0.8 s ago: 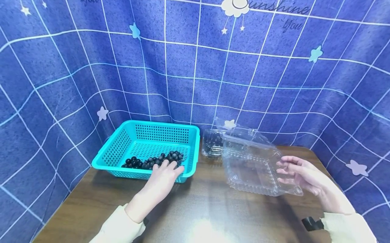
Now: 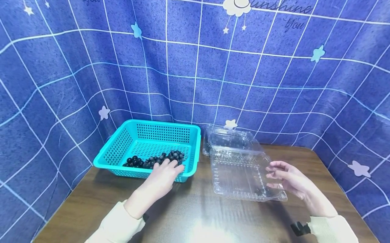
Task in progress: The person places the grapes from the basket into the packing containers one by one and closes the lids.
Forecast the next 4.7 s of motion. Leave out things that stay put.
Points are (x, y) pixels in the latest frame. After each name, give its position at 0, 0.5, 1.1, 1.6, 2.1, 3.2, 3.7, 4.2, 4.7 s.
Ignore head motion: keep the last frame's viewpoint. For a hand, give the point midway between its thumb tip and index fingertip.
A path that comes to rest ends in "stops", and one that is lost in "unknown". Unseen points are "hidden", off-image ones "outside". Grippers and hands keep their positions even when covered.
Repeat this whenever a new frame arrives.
clear plastic clamshell container: (239, 165) (234, 168) (230, 169) (227, 172) stops
large bunch of blue-black grapes: (166, 159) (166, 159) (166, 159) (169, 160) (169, 160) (170, 161) (170, 160) (172, 155) (175, 149)
left hand: (174, 174) (170, 161) (166, 157) (166, 159) (163, 160) (161, 155) (164, 157) (166, 154) (169, 148)
right hand: (267, 170) (260, 176) (256, 180) (252, 183) stops

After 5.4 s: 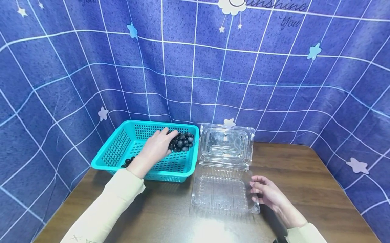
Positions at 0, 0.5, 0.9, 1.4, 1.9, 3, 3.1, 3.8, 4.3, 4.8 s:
large bunch of blue-black grapes: (177, 142) (182, 139) (191, 142) (203, 146) (214, 152) (228, 173) (228, 174) (228, 182) (228, 186) (226, 187)
left hand: (171, 142) (176, 139) (184, 140) (196, 144) (207, 149) (223, 167) (224, 168) (224, 174) (226, 178) (221, 179)

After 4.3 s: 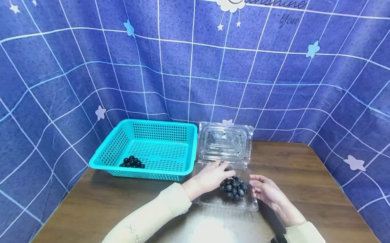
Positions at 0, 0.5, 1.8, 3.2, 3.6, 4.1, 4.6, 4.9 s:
left hand: (224, 176) (220, 177) (219, 180) (202, 161) (196, 157) (183, 150) (170, 149) (162, 151)

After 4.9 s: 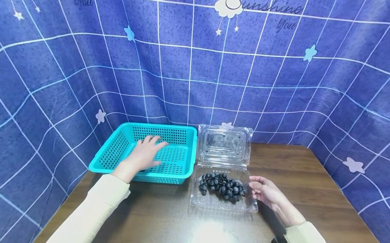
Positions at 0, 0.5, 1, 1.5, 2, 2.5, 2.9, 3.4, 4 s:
left hand: (162, 153) (151, 156) (145, 161) (144, 167) (142, 169) (143, 170) (142, 172) (140, 172) (142, 168)

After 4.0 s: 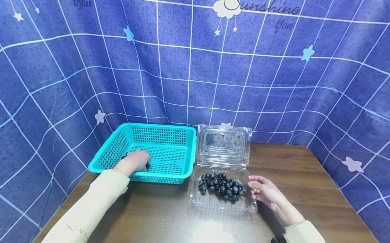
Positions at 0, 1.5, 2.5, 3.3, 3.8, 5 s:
small bunch of glossy black grapes: (137, 161) (149, 147) (162, 144) (174, 147) (183, 155) (201, 173)
left hand: (142, 168) (161, 155) (173, 152) (185, 154) (195, 163) (213, 185)

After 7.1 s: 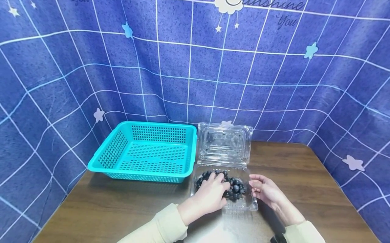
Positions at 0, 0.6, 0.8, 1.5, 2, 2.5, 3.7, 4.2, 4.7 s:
left hand: (222, 194) (221, 199) (220, 199) (219, 199) (218, 191) (206, 186) (185, 192) (189, 194) (189, 192)

